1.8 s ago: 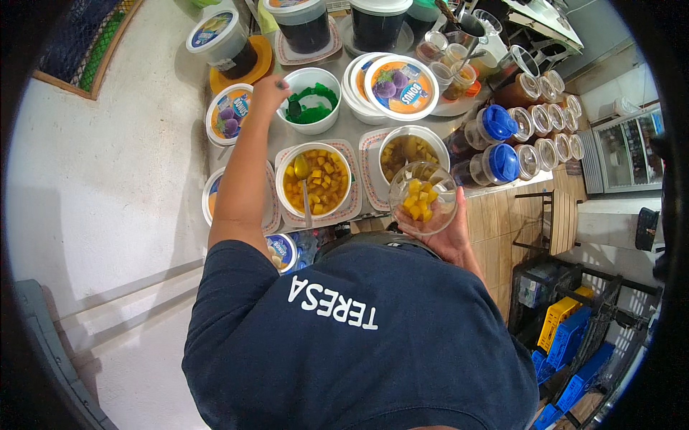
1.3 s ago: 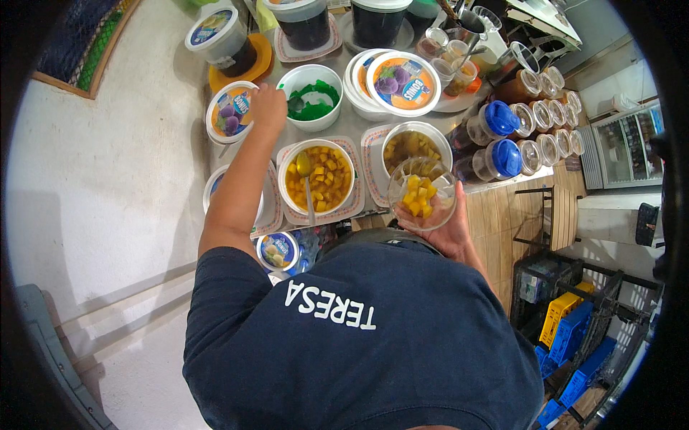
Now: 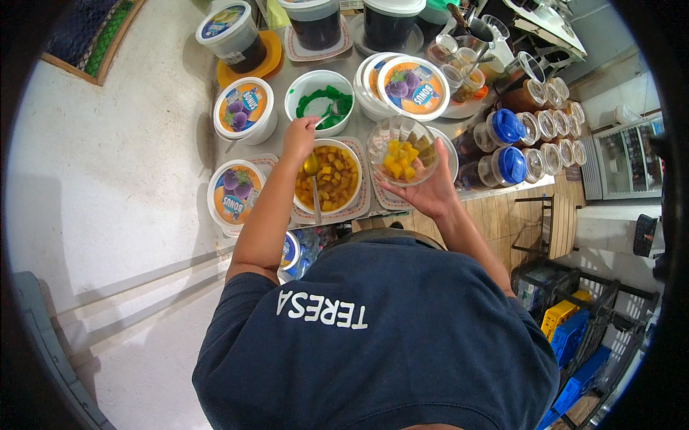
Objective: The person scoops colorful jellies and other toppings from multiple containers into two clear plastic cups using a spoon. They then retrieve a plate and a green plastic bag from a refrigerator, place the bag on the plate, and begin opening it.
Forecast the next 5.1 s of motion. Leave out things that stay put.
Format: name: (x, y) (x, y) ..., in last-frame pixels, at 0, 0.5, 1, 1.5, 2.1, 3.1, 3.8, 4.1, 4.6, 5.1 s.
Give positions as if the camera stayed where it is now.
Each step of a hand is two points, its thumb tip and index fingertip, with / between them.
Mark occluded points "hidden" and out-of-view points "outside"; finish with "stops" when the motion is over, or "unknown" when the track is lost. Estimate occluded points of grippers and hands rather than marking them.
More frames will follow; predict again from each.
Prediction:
clear dessert cup: (403, 152) (386, 140) (374, 128) (383, 142) (390, 139) (388, 140) (380, 149) (374, 154) (371, 153) (369, 153)
orange and purple Bonus tub lid: (243, 107) (243, 107) (243, 107) (243, 107) (243, 107) (243, 107) (306, 87) stops
metal spoon for green jelly: (325, 115) (315, 112) (341, 117) (315, 106) (325, 122) (326, 113) (314, 124) stops
left hand: (312, 124)/(316, 120) (301, 126)/(307, 118) (312, 137)/(320, 127) (311, 123)/(313, 119) (313, 136)/(321, 127) (312, 127)/(315, 120) (299, 106)/(295, 97) (230, 123)/(229, 124) (244, 131)/(244, 131) (228, 134)/(230, 133)
right hand: (443, 139)/(396, 146) (423, 126)/(383, 136) (413, 115)/(369, 120) (425, 127)/(376, 134) (431, 127)/(384, 131) (428, 128)/(383, 130) (420, 133)/(374, 140) (413, 135)/(366, 146) stops

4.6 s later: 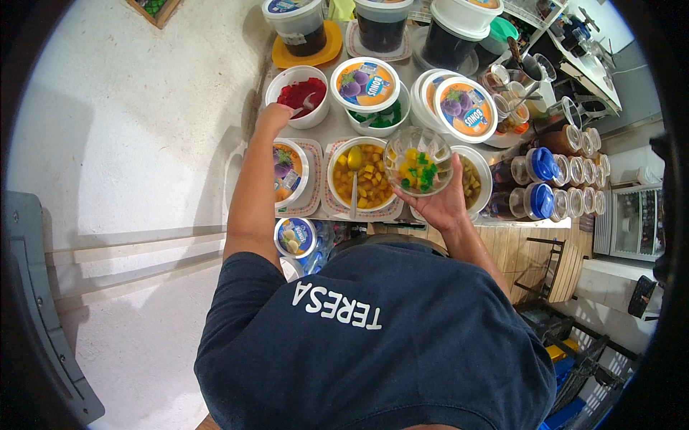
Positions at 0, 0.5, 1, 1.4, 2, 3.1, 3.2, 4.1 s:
clear dessert cup: (419, 161) (417, 160) (415, 160) (421, 164) (494, 261) (614, 239) (621, 210) (541, 102)
metal spoon for red jelly: (303, 105) (286, 97) (386, 135) (343, 85) hidden hidden hidden hidden
left hand: (290, 112)/(289, 112) (274, 112)/(274, 111) (346, 143)/(349, 138) (303, 112)/(308, 110) (397, 137)/(389, 119) (597, 250)/(599, 234) (598, 244)/(598, 226) (597, 238)/(585, 223)
right hand: (459, 153)/(412, 153) (458, 152)/(411, 152) (457, 151)/(410, 147) (464, 160)/(415, 153) (529, 260)/(488, 245) (625, 252)/(619, 239) (630, 222)/(625, 211) (547, 97)/(537, 103)

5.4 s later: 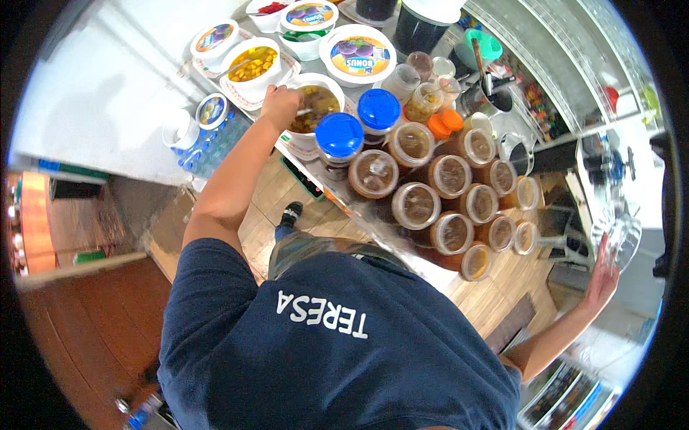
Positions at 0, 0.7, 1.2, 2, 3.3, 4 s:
clear dessert cup: (616, 239) (356, 296) (266, 176) (270, 153) (275, 172) (207, 107)
metal spoon for brown syrup fruit: (305, 110) (307, 105) (303, 121) (306, 124) (303, 122) (291, 108)
metal spoon for yellow fruit cubes: (237, 66) (237, 66) (237, 66) (237, 66) (237, 66) (246, 52)
left hand: (293, 106)/(296, 100) (300, 109)/(301, 110) (285, 118)/(291, 118) (287, 121)/(292, 123) (289, 118)/(293, 120) (234, 57)/(239, 57)
right hand: (613, 269)/(610, 241) (386, 348)/(407, 326) (317, 217)/(332, 202) (306, 185)/(311, 176) (303, 198)/(319, 180) (249, 147)/(269, 128)

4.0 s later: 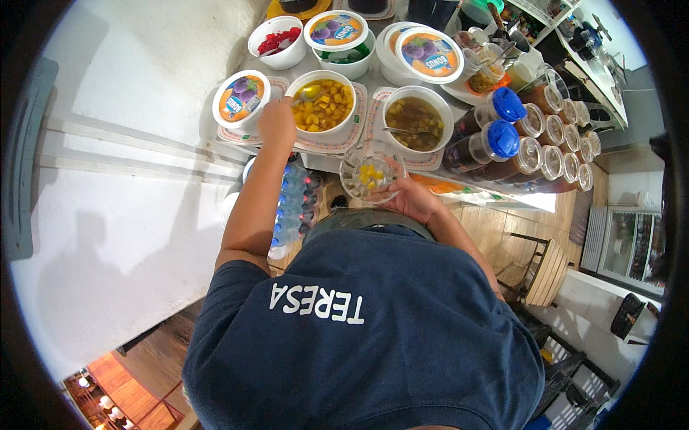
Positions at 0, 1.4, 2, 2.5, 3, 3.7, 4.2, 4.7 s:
clear dessert cup: (372, 172) (357, 158) (357, 158) (361, 160) (360, 158) (363, 164) (365, 160) (366, 159)
metal spoon for yellow fruit cubes: (304, 96) (312, 115) (323, 125) (310, 119) (319, 121) (314, 111) stops
left hand: (286, 108)/(288, 106) (294, 127)/(299, 121) (296, 132)/(305, 125) (292, 133)/(300, 125) (293, 134)/(300, 127) (291, 79)/(289, 76) (267, 46)/(264, 48) (268, 56)/(274, 55)
right hand: (392, 187)/(384, 159) (367, 171)/(373, 152) (366, 180)/(373, 152) (369, 180)/(378, 155) (369, 178)/(378, 153) (371, 182)/(378, 155) stops

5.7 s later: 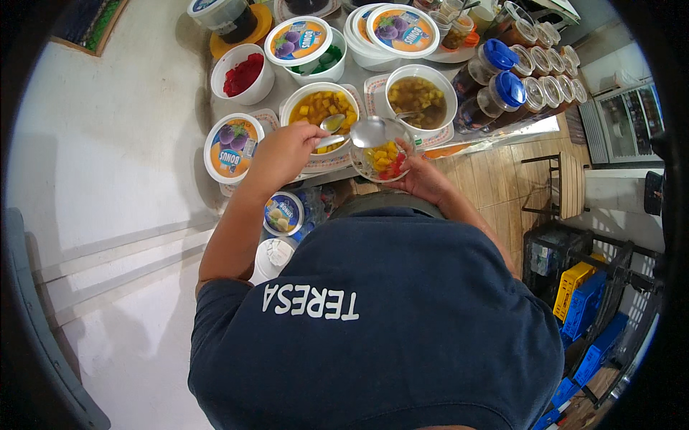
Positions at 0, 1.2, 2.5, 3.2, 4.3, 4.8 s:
clear dessert cup: (382, 150) (383, 150) (387, 150) (397, 155) stops
orange and purple Bonus tub lid: (298, 41) (298, 41) (298, 41) (277, 42) (238, 70) (238, 70)
metal spoon for red jelly: (355, 134) (245, 81) (303, 74) (238, 81) hidden hidden
left hand: (315, 141)/(321, 133) (236, 101)/(239, 93) (271, 108)/(277, 101) (279, 62)/(281, 58) (306, 58)/(303, 57) (315, 69)/(315, 70)
right hand: (403, 168)/(392, 140) (400, 164)/(392, 139) (405, 169)/(395, 141) (415, 172)/(407, 144) stops

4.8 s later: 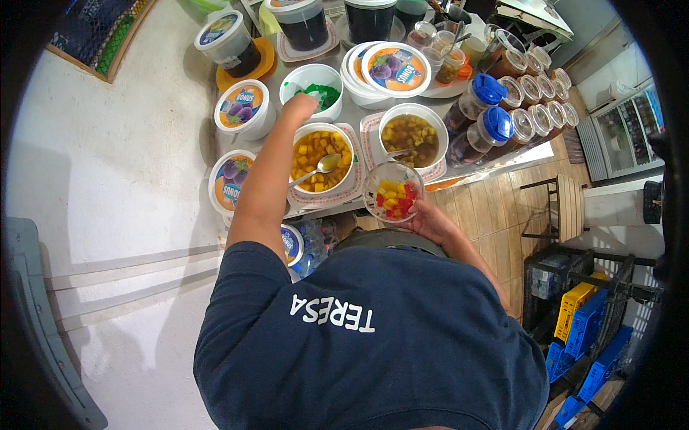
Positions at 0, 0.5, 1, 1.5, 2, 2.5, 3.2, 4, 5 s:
clear dessert cup: (393, 192) (393, 191) (392, 194) (394, 193) (395, 194) (390, 192) (384, 192) (385, 186) (424, 202)
metal spoon for green jelly: (314, 98) (318, 106) (310, 97) (301, 94) (318, 97) (314, 105) (310, 104) (366, 172) (308, 102)
left hand: (315, 107)/(315, 108) (314, 111)/(317, 112) (306, 104)/(305, 106) (300, 100)/(299, 102) (315, 103)/(315, 103) (307, 114)/(311, 112) (285, 117)/(290, 115) (333, 173)/(339, 167) (383, 92)/(391, 83)
right hand: (410, 209)/(403, 182) (409, 210)/(401, 180) (408, 210)/(401, 183) (410, 210)/(403, 182) (410, 211)/(402, 184) (408, 211)/(400, 182) (402, 210)/(393, 181) (400, 204)/(391, 178) (439, 223)/(434, 196)

